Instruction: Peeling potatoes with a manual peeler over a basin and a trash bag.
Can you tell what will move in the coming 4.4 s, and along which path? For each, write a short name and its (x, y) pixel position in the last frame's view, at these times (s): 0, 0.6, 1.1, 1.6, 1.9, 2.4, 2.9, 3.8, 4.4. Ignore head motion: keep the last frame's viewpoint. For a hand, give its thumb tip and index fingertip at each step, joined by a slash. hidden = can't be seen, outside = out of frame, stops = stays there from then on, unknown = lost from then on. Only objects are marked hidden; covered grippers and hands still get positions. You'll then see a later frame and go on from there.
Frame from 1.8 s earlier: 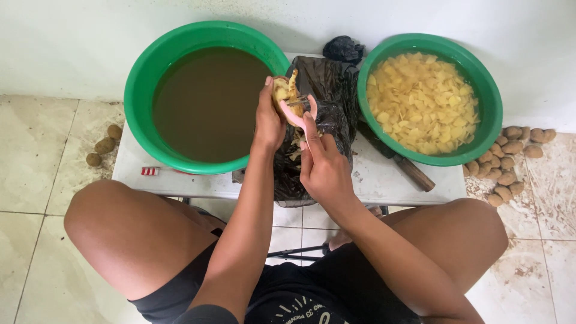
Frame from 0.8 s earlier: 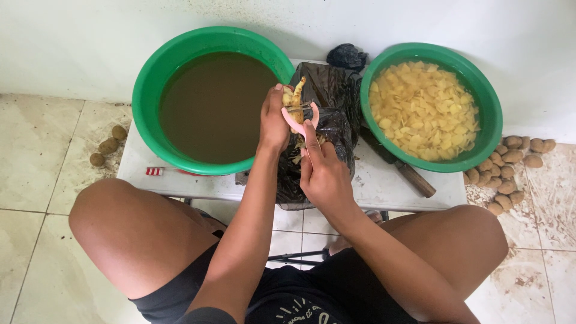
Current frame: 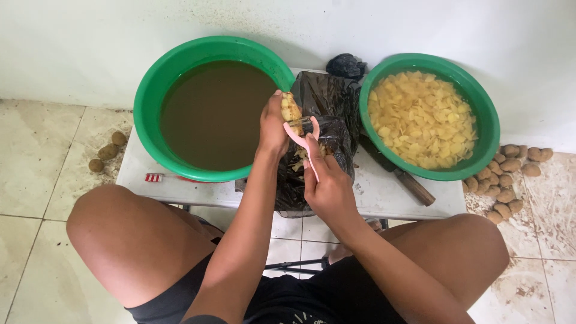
partly peeled potato: (292, 111) (291, 106) (298, 120) (293, 116) (303, 132) (290, 91) (294, 135) (305, 139) (306, 142)
pink Y-shaped peeler: (306, 143) (316, 149) (340, 153) (368, 121) (338, 120) (389, 85) (410, 97) (343, 135) (322, 139)
black plastic trash bag: (315, 144) (315, 144) (315, 144) (315, 144) (313, 143) (321, 130) (325, 133) stops
left hand: (278, 91)/(293, 100) (272, 87)/(290, 89) (281, 97)/(294, 91) (309, 123)/(307, 110) (310, 148)/(300, 137) (298, 101)/(295, 72) (308, 150)/(314, 126) (296, 121)/(308, 114) (280, 114)/(308, 119)
right hand: (309, 164)/(307, 135) (321, 172)/(317, 143) (346, 170)/(336, 148) (358, 138)/(373, 135) (337, 142)/(348, 131) (382, 107)/(396, 103) (374, 106)/(398, 99) (341, 153)/(359, 120) (317, 155)/(324, 135)

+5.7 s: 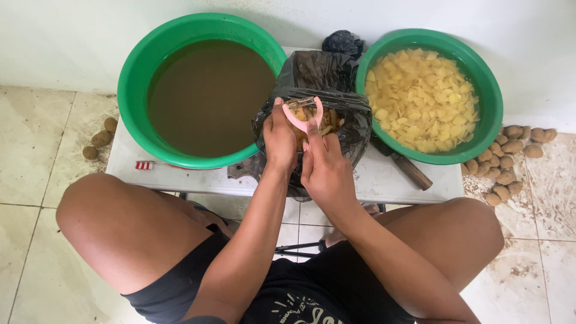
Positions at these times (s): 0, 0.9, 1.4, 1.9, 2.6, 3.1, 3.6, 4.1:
partly peeled potato: (298, 121) (295, 115) (295, 115) (294, 114) (294, 114) (293, 112) stops
left hand: (281, 99)/(304, 111) (274, 88)/(296, 97) (270, 93)/(292, 102) (272, 88)/(292, 98) (276, 85)/(297, 95) (265, 86)/(288, 94) (269, 86)/(292, 95) (269, 80)/(293, 89)

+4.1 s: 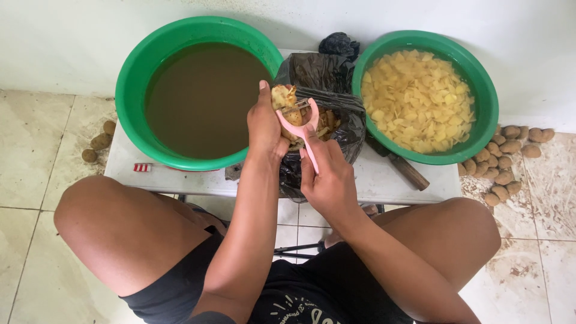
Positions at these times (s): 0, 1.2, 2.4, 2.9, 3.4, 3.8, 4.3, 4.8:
partly peeled potato: (288, 111) (282, 106) (277, 101) (275, 98) (272, 93) (266, 101) (278, 109) (292, 116)
pink Y-shaped peeler: (303, 131) (300, 132) (300, 135) (304, 139) (305, 145) (313, 141) (340, 126) (309, 119)
left hand: (265, 82)/(288, 91) (259, 86)/(279, 92) (249, 82)/(274, 85) (242, 79)/(275, 85) (234, 62)/(265, 73) (277, 83)/(263, 76) (263, 90)/(278, 83) (273, 92)/(294, 83)
right hand: (305, 152)/(305, 131) (302, 152)/(301, 132) (301, 155)/(299, 134) (302, 158)/(302, 137) (306, 163)/(307, 141) (315, 155)/(311, 140) (341, 139)/(339, 119) (311, 138)/(311, 117)

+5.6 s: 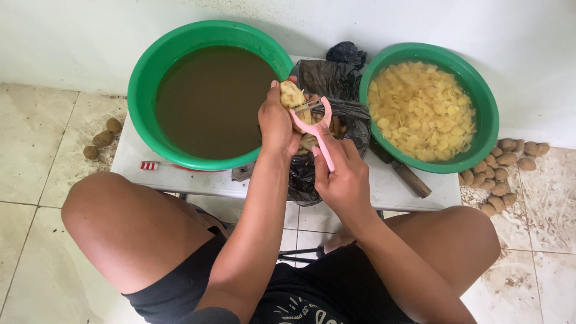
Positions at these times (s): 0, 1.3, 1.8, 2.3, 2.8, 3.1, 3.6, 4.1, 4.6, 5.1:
partly peeled potato: (296, 103) (302, 98) (299, 110) (300, 115) (305, 118) (311, 122) (307, 119) (304, 110) (307, 118) (306, 114)
pink Y-shaped peeler: (318, 130) (346, 124) (346, 125) (325, 134) (335, 122) (328, 120) (321, 123) stops
left hand: (276, 83)/(295, 79) (315, 93)/(307, 70) (289, 94)/(292, 79) (276, 100)/(293, 93) (285, 96)/(296, 90) (298, 105)/(317, 97) (291, 100)/(310, 96) (283, 94)/(303, 90) (290, 99)/(311, 93) (288, 93)/(309, 88)
right hand: (320, 149)/(319, 129) (344, 138)/(346, 120) (347, 140)/(348, 118) (319, 151)/(327, 134) (332, 138)/(339, 119) (327, 137)/(330, 117) (320, 141)/(322, 122) stops

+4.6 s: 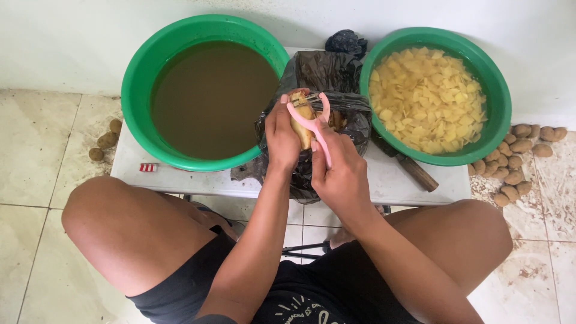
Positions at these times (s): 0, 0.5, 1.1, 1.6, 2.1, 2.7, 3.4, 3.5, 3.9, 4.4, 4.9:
partly peeled potato: (302, 118) (301, 114) (301, 116) (298, 114) (295, 105) (296, 100) (290, 97) (290, 97) (290, 95) (292, 97) (293, 98)
left hand: (284, 99)/(306, 91) (282, 92)/(304, 86) (286, 92)/(309, 88) (281, 88)/(303, 86) (276, 88)/(298, 82) (276, 82)/(294, 77) (268, 80)/(287, 80) (268, 80)/(287, 82) (271, 77)/(291, 77) (272, 79)/(291, 88) (275, 81)/(292, 85)
right hand: (315, 142)/(317, 125) (316, 143)/(318, 126) (315, 146)/(318, 128) (313, 147)/(316, 127) (310, 144)/(314, 126) (311, 146)/(313, 128) (310, 149)/(314, 127) (310, 150)/(314, 129) (316, 154)/(321, 132) stops

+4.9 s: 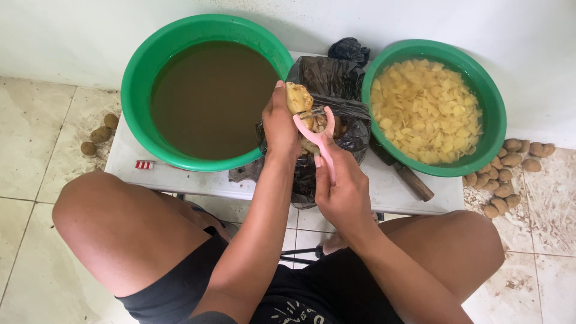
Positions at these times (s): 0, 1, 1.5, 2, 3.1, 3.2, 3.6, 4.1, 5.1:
partly peeled potato: (299, 102) (286, 111) (302, 128) (310, 124) (301, 113) (301, 113) (300, 110) (287, 102) (308, 118)
pink Y-shaped peeler: (320, 139) (346, 143) (335, 133) (325, 132) (321, 139) (321, 138) (320, 139) (317, 147) (353, 136)
left hand: (282, 83)/(298, 89) (266, 85)/(285, 88) (292, 111)/(309, 98) (294, 114)/(312, 96) (283, 102)/(299, 90) (282, 99)/(298, 89) (285, 99)/(300, 88) (269, 90)/(283, 78) (291, 98)/(308, 88)
right hand: (318, 159)/(323, 140) (348, 161)/(349, 138) (336, 146)/(336, 121) (330, 151)/(331, 126) (324, 158)/(326, 133) (324, 158)/(327, 132) (323, 158)/(324, 133) (321, 166)/(321, 142) (353, 150)/(357, 125)

